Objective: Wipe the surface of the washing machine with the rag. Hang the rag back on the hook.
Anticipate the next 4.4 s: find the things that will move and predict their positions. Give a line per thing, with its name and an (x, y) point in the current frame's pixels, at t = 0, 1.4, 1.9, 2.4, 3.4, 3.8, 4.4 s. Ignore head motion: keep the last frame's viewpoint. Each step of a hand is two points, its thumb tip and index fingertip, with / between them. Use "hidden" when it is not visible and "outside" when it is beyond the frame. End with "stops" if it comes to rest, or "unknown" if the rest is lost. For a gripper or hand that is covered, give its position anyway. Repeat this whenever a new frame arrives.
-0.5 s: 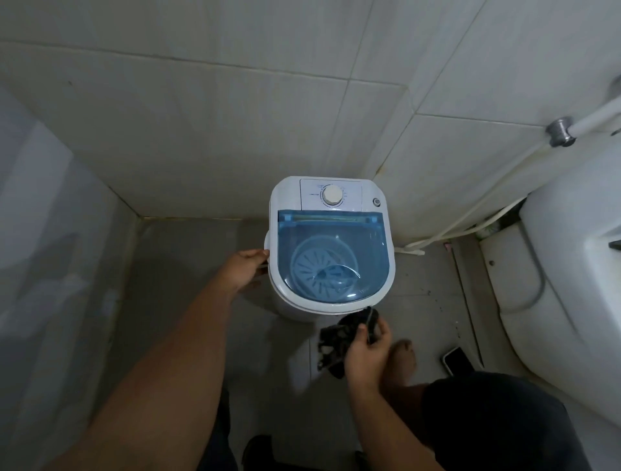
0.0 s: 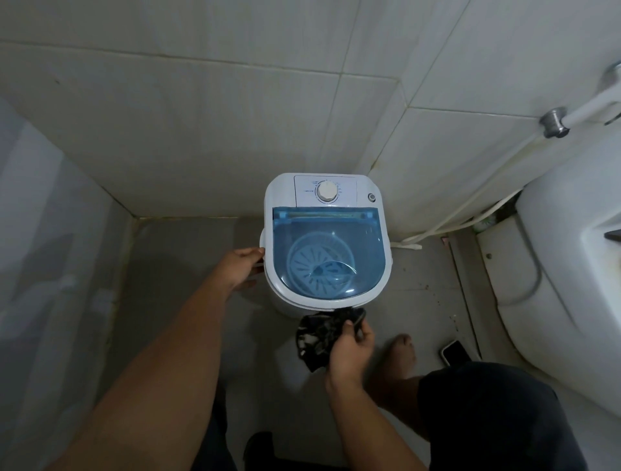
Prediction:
dark plaid rag: (324, 336) (313, 301) (273, 186) (252, 290) (521, 111) hidden hidden
left hand: (265, 250)/(270, 251) (265, 249)/(268, 252) (228, 235)/(260, 255) (202, 234)/(239, 255) unknown
right hand: (347, 323)/(355, 317) (335, 324)/(307, 301) (292, 211)/(272, 182) (274, 298)/(248, 288) unknown

